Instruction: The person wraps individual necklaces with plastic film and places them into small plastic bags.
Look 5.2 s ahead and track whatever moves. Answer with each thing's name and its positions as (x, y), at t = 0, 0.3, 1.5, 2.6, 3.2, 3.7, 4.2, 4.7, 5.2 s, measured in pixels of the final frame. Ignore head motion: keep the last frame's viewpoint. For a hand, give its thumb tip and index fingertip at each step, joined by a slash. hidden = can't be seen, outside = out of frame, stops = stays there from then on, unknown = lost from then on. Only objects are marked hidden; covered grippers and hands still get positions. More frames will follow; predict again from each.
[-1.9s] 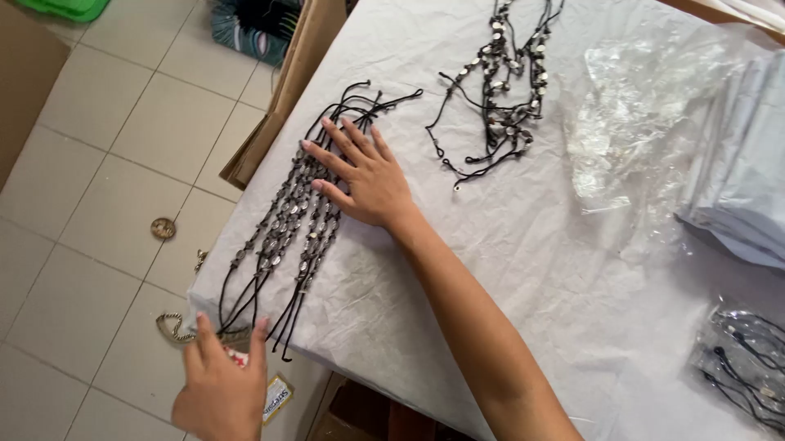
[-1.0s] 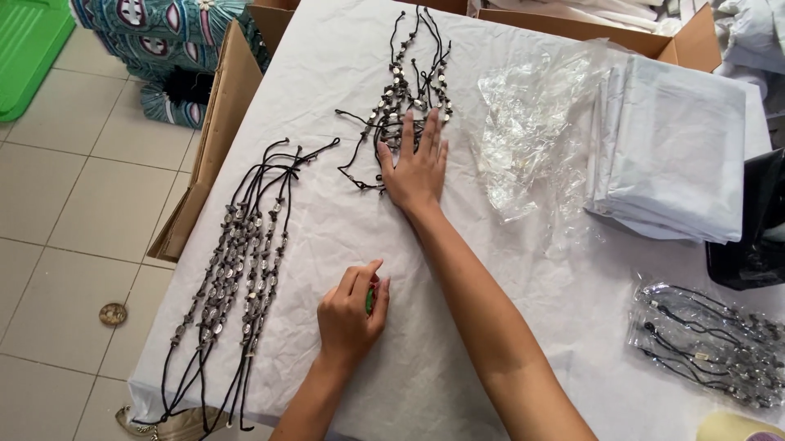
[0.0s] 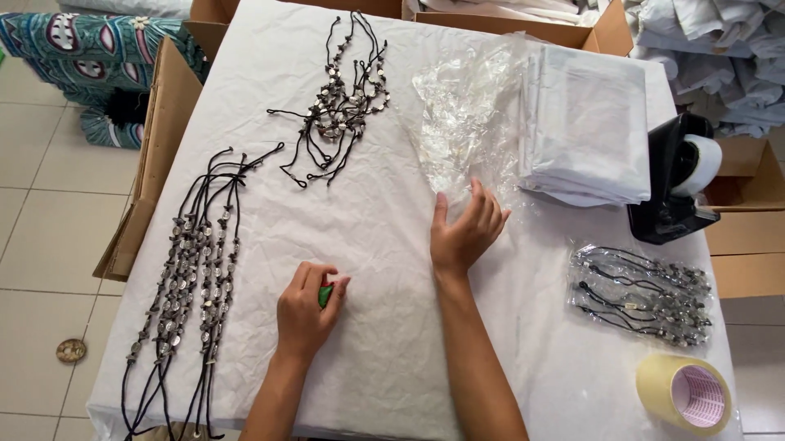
red multicolored cloth wad: (325, 294) (337, 265) (347, 268) stops
narrow clear plastic bag: (481, 184) (462, 191) (444, 256) (428, 265) (427, 258) (426, 251) (429, 260) (432, 259) (425, 257)
left hand: (349, 278)/(334, 277) (366, 287)/(346, 245) (407, 266)/(406, 254) (410, 268)/(405, 254) (398, 260)/(391, 234) (390, 256)/(389, 244) (396, 272)/(397, 253) (386, 264)/(387, 260) (373, 245)/(373, 261)
right hand: (439, 195)/(473, 180) (450, 201)/(457, 200) (489, 241)/(484, 246) (447, 263)/(449, 263) (461, 251)/(461, 247) (499, 253)/(472, 252) (485, 248)/(494, 236) (500, 251)/(504, 230) (497, 256)/(486, 256)

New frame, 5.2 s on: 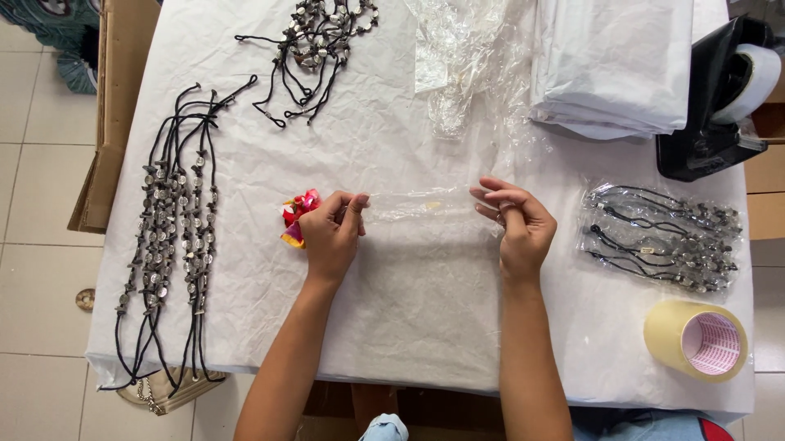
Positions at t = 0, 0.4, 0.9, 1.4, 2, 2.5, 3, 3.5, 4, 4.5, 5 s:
narrow clear plastic bag: (422, 205) (420, 206) (753, 58) outside hidden hidden hidden hidden (757, 206) stops
narrow clear plastic bag: hidden hidden hidden hidden (512, 117) (456, 191) (388, 202) (410, 239) (427, 234) (440, 226) (414, 224)
left hand: (364, 193)/(365, 211) (366, 197)/(368, 207) (349, 194)/(364, 186) (358, 195)/(375, 193) (363, 197)/(379, 197) (394, 211)/(441, 230) (396, 215)/(403, 218) (392, 213)/(381, 190) (355, 197)/(331, 184) (362, 203)/(357, 189) (334, 235)/(330, 222)
right hand: (502, 203)/(490, 202) (469, 205)/(466, 191) (729, 161)/(763, 133) outside (514, 170)/(507, 158) (434, 257)/(428, 263) (433, 289)/(424, 306) (456, 307)/(438, 308) (516, 289)/(506, 289) (530, 256)/(541, 257) (497, 201)/(497, 198)

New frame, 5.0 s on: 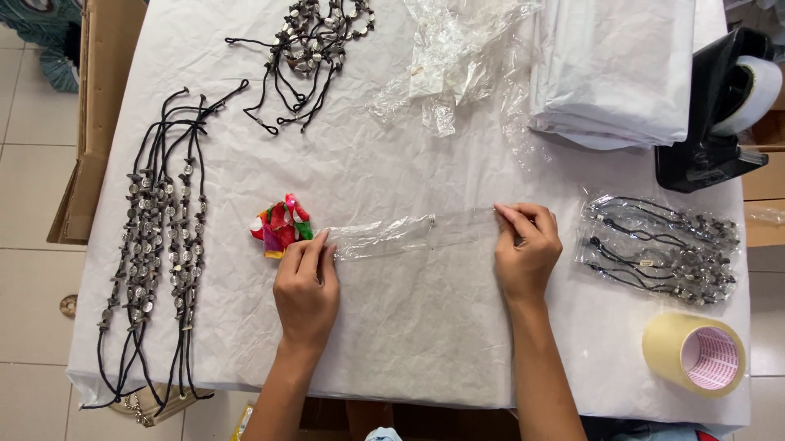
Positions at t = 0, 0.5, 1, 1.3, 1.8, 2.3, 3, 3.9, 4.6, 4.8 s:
red multicolored cloth wad: (282, 227) (282, 227) (286, 214) (310, 255) (375, 206) (424, 176) (357, 261) (384, 214) (414, 191) (428, 181)
narrow clear plastic bag: (413, 233) (409, 234) (396, 215) (384, 210) (367, 228) (377, 215) (391, 227) (393, 220) (394, 228) (395, 228)
left hand: (330, 244)/(326, 231) (336, 256)/(324, 242) (338, 262)/(318, 255) (327, 278)/(327, 270) (334, 277)/(332, 263) (339, 278)/(339, 267) (361, 311)/(364, 286) (361, 293)/(371, 287) (358, 330)/(368, 326) (351, 339)/(362, 331)
right hand: (498, 209)/(498, 207) (482, 211)/(496, 194) (282, 234)/(281, 229) (325, 272)/(305, 262) (382, 216)/(374, 203) (432, 184)/(422, 169) (369, 275)/(354, 261) (393, 226)/(381, 214) (413, 197)/(410, 193) (427, 190)/(422, 183)

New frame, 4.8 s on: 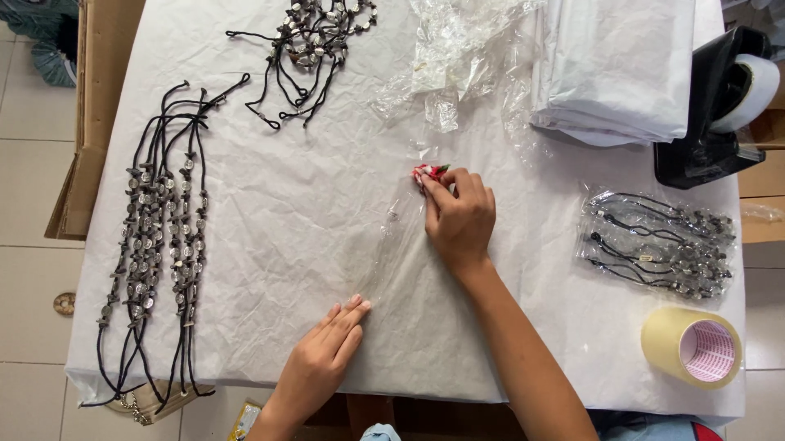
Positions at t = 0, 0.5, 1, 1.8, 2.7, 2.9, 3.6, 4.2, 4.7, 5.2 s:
red multicolored cloth wad: (429, 175) (469, 175) (364, 271) (414, 214) (461, 171) (465, 166) (471, 201) (370, 281) (388, 261) (421, 231)
narrow clear plastic bag: (395, 223) (401, 228) (413, 247) (415, 228) (416, 222) (416, 222) (431, 224) (435, 229) (437, 227) (424, 237)
left hand: (352, 333)/(363, 326) (367, 339)/(372, 311) (383, 339)/(375, 299) (381, 326)/(381, 292) (378, 326)/(380, 292) (376, 328)/(378, 295) (386, 335)/(383, 294) (380, 338)/(376, 303) (386, 339)/(386, 296) (387, 341)/(386, 297)
right hand: (427, 185)/(422, 178) (469, 173)/(472, 163) (380, 285)/(366, 274) (423, 223)/(414, 209) (462, 179)/(458, 169) (465, 176)/(461, 165) (478, 219)/(480, 203) (370, 300)/(365, 292) (386, 274)/(383, 266) (417, 243)/(416, 236)

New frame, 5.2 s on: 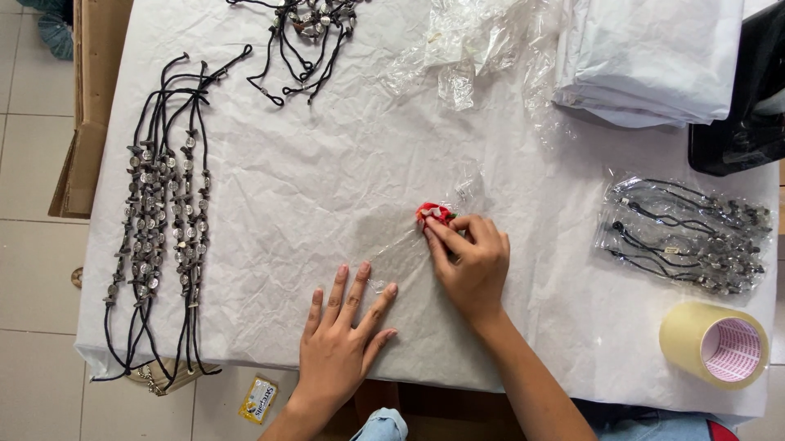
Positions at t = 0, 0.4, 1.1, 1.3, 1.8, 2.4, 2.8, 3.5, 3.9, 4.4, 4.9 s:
red multicolored cloth wad: (433, 217) (460, 195) (492, 172) (509, 163) (379, 273) (381, 264) (421, 223) (471, 180) (486, 168) (507, 153) (522, 136)
left hand: (395, 329)/(394, 285) (394, 330)/(394, 286) (393, 332)/(389, 290) (392, 332)/(389, 292) (393, 332)/(387, 301) (393, 332)/(389, 293) stops
right hand: (428, 229)/(427, 222) (457, 208)/(456, 200) (487, 182)/(489, 173) (510, 169)/(514, 159) (385, 288)/(379, 274) (382, 272)/(377, 263) (418, 232)/(417, 224) (470, 184)/(470, 178) (486, 171)/(486, 164) (503, 156)/(504, 148) (525, 135)/(526, 125)

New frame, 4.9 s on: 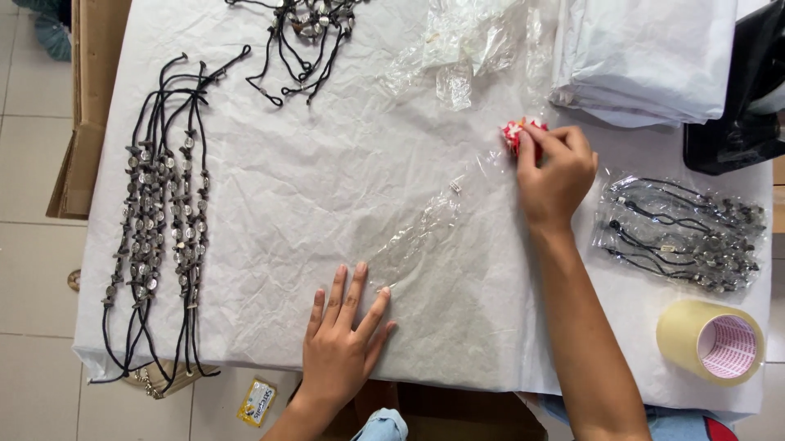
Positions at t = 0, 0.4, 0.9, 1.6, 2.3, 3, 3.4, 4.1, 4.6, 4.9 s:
red multicolored cloth wad: (521, 135) (566, 172) (428, 312) (498, 208) (525, 209) (372, 266) (379, 251) (424, 213) (453, 187) (470, 172)
narrow clear plastic bag: (435, 214) (431, 225) (433, 218) (424, 242) (432, 217) (436, 218) (435, 220) (435, 224) stops
left hand: (391, 319)/(389, 291) (376, 285)/(375, 284) (366, 285)/(366, 296) (353, 276)/(346, 286) (373, 307)/(374, 272) (377, 327)/(368, 291) (388, 331)/(382, 285) stops
right hand: (524, 134)/(525, 124) (596, 172)/(595, 158) (437, 311)/(433, 261) (512, 201)/(504, 171) (515, 213)/(525, 212) (364, 310)/(356, 271) (381, 285)/(374, 249) (428, 241)/(424, 204) (452, 213)/(456, 176) (470, 199)/(474, 160)

